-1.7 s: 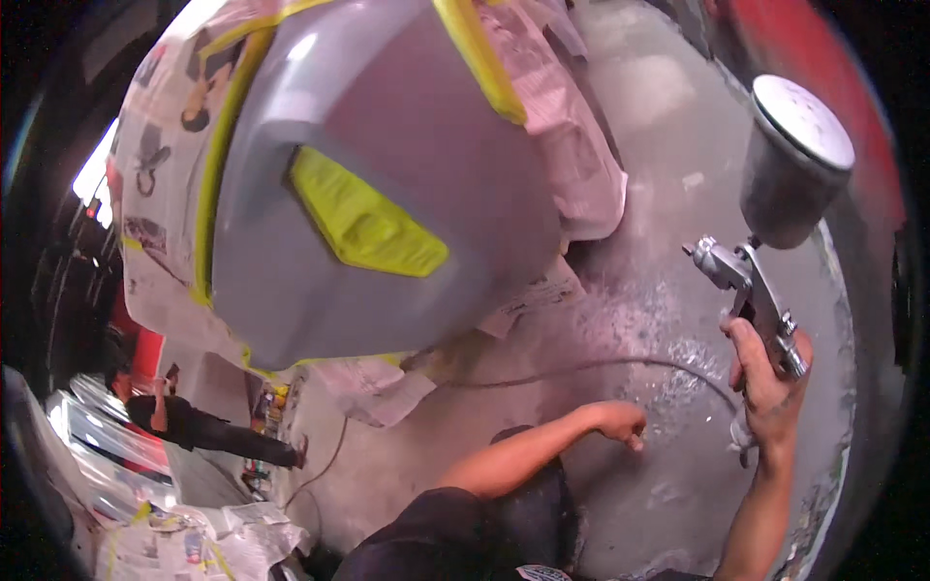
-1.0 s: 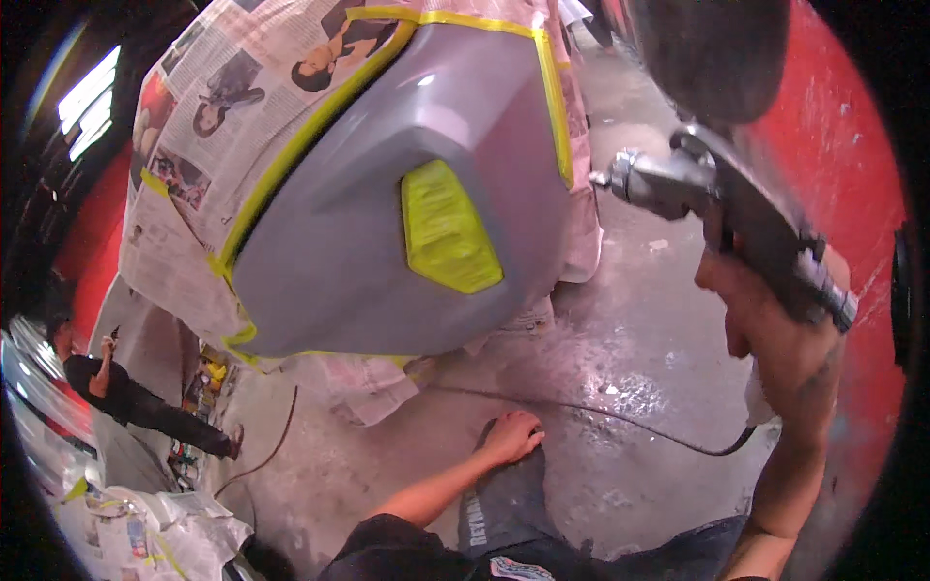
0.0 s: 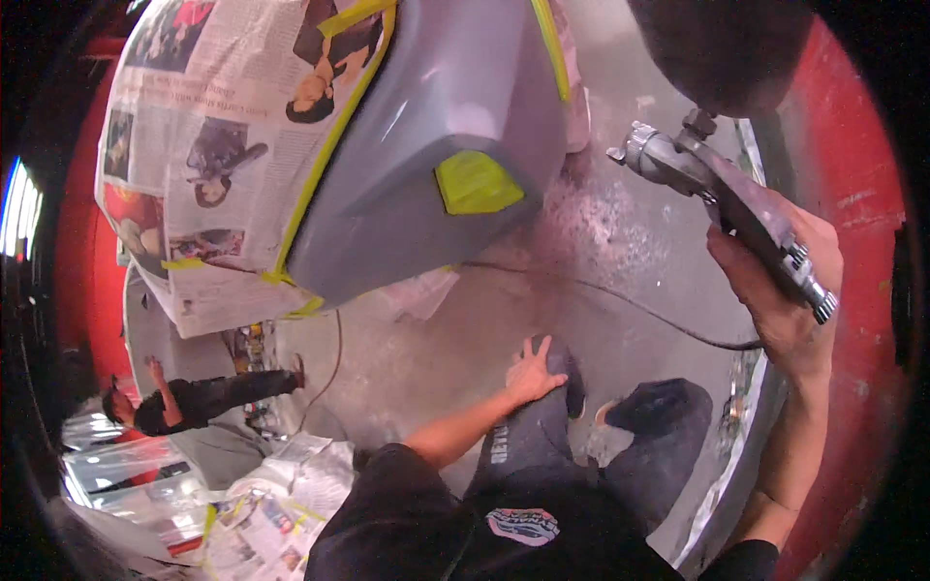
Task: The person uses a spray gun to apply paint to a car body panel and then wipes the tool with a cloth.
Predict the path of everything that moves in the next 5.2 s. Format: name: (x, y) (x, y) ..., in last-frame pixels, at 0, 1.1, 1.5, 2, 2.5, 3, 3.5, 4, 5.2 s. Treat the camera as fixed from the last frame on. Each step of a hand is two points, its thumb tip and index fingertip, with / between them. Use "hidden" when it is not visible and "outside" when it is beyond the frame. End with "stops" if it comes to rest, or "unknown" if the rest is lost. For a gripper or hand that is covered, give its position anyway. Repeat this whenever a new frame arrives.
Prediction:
metal spray gun with paint cup: (712, 138) (716, 206) (723, 200) (739, 170) (718, 150) (672, 254) (606, 355) (592, 367) (542, 358)
reddish air hose: (618, 296) (664, 278) (670, 283) (673, 289) (663, 292) (526, 293) (458, 303) (459, 314) hidden
left hand: (562, 380)/(545, 338) (564, 472)/(554, 434) (564, 474)/(554, 435) (563, 474)/(555, 435) (566, 474)/(556, 435) (514, 468)/(515, 422) (469, 435)/(486, 399) (460, 432)/(478, 401) (465, 418)/(486, 390)
right hand: (715, 249)/(723, 190) (751, 327)/(753, 254) (749, 316)/(759, 252) (756, 292)/(768, 224) (743, 290)/(755, 208) (626, 402)/(661, 340) (508, 423)/(546, 390) (483, 415)/(521, 387) (452, 417)/(489, 389)

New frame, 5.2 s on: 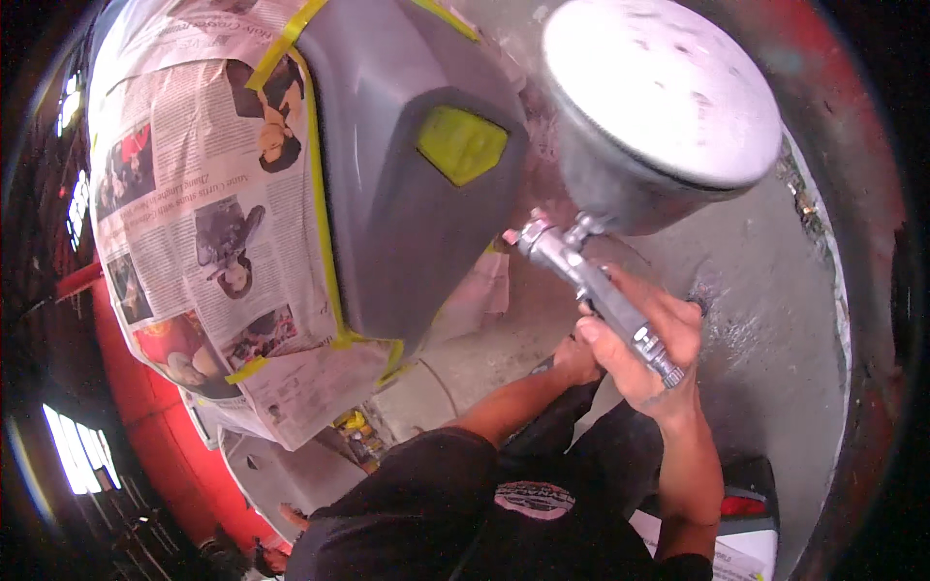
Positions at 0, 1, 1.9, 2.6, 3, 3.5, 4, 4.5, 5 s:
metal spray gun with paint cup: (625, 203) (650, 15) outside outside outside outside outside (640, 5) (630, 144)
reddish air hose: hidden (582, 207) (597, 21) (544, 3) (582, 10) (625, 22) (666, 27) (626, 68) (587, 162)
left hand: (599, 371)/(601, 334) (609, 386)/(605, 341) (669, 406)/(649, 368) (673, 405)/(650, 367) (669, 407)/(648, 370) (667, 409)/(646, 370) (667, 411)/(645, 371) (643, 405)/(626, 364) (600, 379)/(594, 335)
right hand: (588, 324)/(602, 266) (713, 152)/(689, 65) (740, 30)/outside (719, 5)/outside outside outside (720, 18)/outside (729, 101)/(699, 41) (659, 278)/(657, 210)

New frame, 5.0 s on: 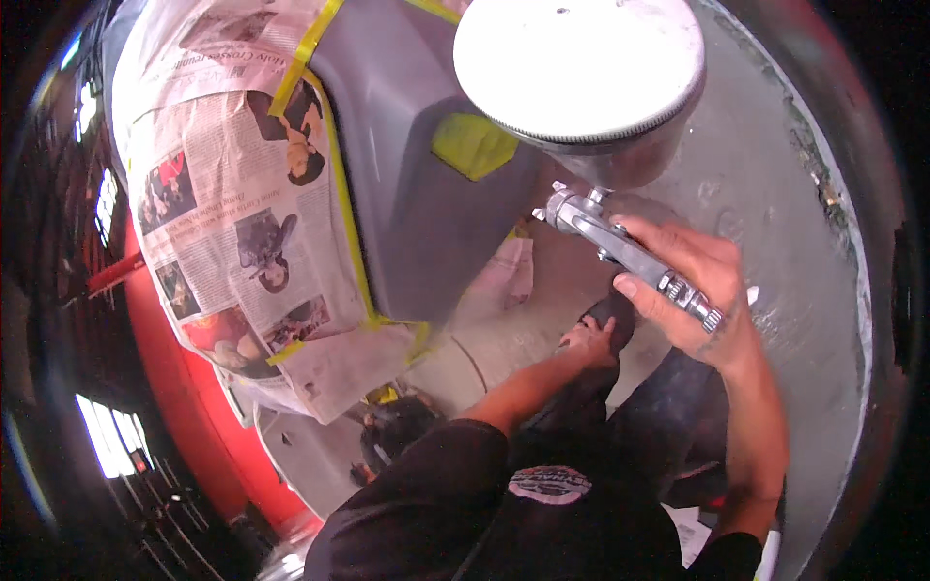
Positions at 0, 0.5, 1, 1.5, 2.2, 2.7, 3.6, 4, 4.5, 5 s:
metal spray gun with paint cup: (599, 160) (622, 218) (629, 222) (595, 221) (661, 243) (556, 369) (365, 493) (334, 486) (293, 477) (267, 448)
reddish air hose: (559, 178) (530, 254) (637, 263) (653, 261) (545, 249) (551, 248) (406, 474) (453, 432) (430, 360) (372, 357)
left hand: (613, 363)/(609, 319) (591, 363)/(595, 323) (592, 359)/(597, 319) (596, 353)/(600, 314) (585, 356)/(591, 322) (527, 381)/(517, 347) (374, 490)/(341, 480) (336, 484)/(322, 479) (295, 474)/(287, 480) (267, 444)/(259, 447)
right hand: (627, 284)/(623, 222) (591, 315)/(608, 271) (588, 296)/(607, 261) (567, 292)/(581, 263) (603, 302)/(625, 267) (577, 417)/(564, 397) (513, 456)/(490, 407) (566, 345)/(554, 338) (510, 364)/(520, 360) (425, 388)/(434, 385)

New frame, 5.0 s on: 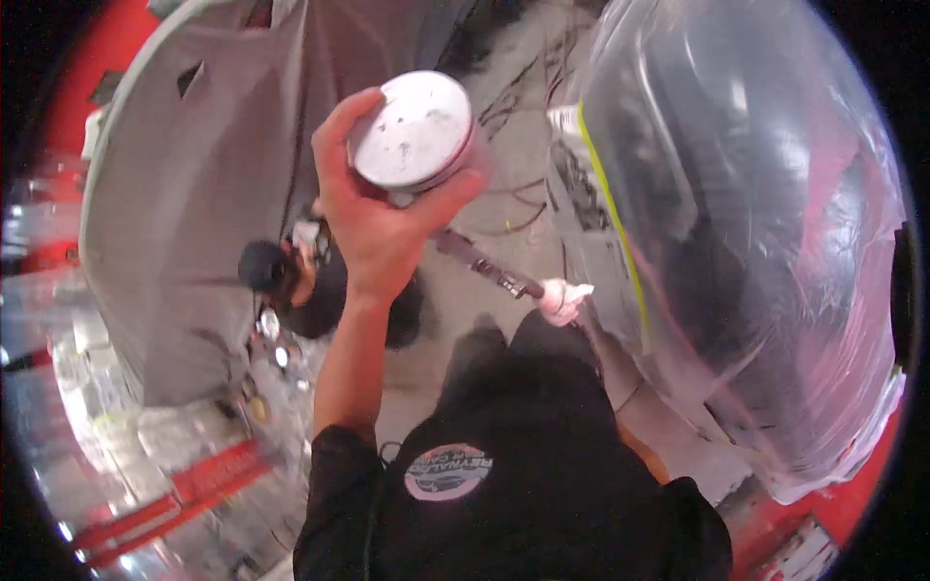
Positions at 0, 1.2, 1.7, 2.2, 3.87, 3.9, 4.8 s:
metal spray gun with paint cup: (429, 174) outside outside outside hidden hidden hidden
reddish air hose: (516, 229) (544, 8) (584, 22) outside outside outside hidden
left hand: (482, 185)/(373, 96) outside outside outside unknown
right hand: (604, 393)/(602, 395) (543, 42)/(542, 51) (582, 21)/(578, 29) outside outside outside outside

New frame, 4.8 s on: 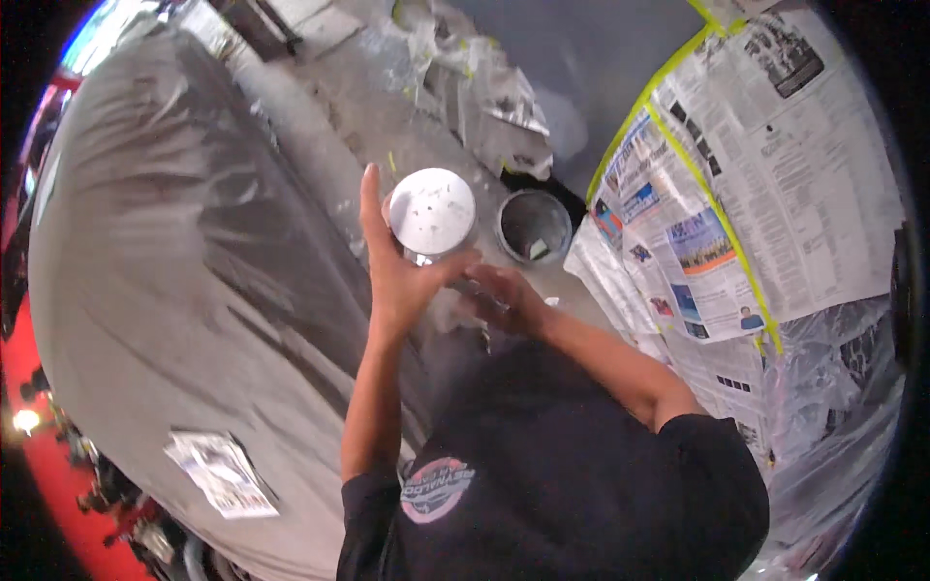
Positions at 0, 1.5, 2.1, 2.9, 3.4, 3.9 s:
metal spray gun with paint cup: (436, 232) (456, 133) (473, 205) (471, 199) (463, 202) (462, 199)
left hand: (480, 255)/(377, 173) (368, 144)/(378, 153) (389, 185)/(391, 191) (353, 119)/(378, 128) (347, 128)/(371, 131) (350, 129)/(371, 132)
right hand: (467, 306)/(460, 276) (399, 121)/(405, 127) (422, 171)/(433, 179) (440, 163)/(448, 175) (425, 169)/(440, 182) (427, 171)/(440, 182)

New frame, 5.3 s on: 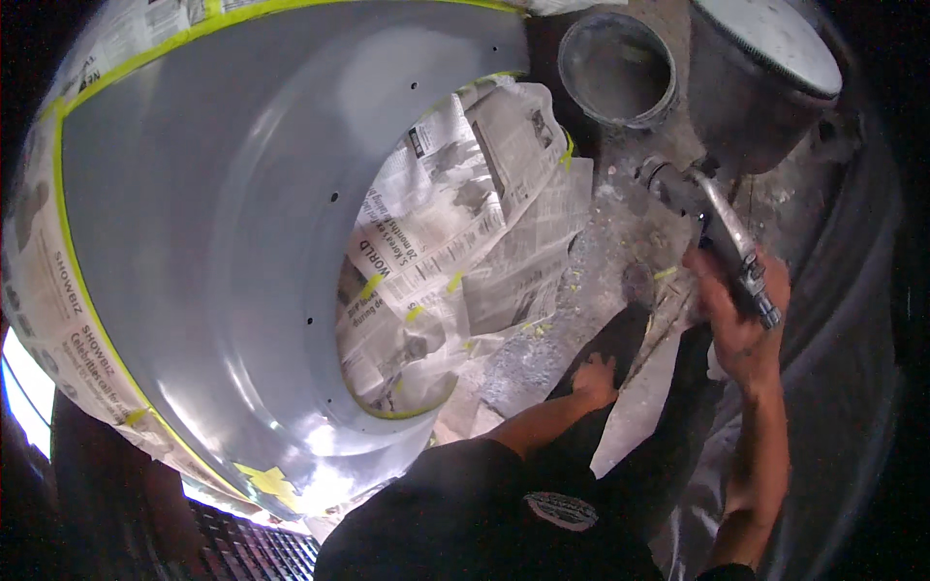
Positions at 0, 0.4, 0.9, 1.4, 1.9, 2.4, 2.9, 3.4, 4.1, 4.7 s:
metal spray gun with paint cup: (727, 160) (625, 207) (716, 115) (701, 98) (697, 52) (661, 10) outside outside (654, 20) (663, 64)
left hand: (613, 394)/(610, 359) (612, 392)/(611, 358) (615, 391)/(614, 356) (622, 401)/(618, 360) (640, 408)/(631, 354) (634, 387)/(633, 339) (650, 394)/(646, 343) stops
right hand: (691, 281)/(706, 238) (643, 352)/(635, 283) (700, 219)/(706, 193) (734, 243)/(726, 181) (772, 171)/(751, 125) (737, 119)/(720, 64) (744, 79)/(712, 17) (734, 32)/outside (749, 130)/(725, 68) (736, 172)/(715, 118)

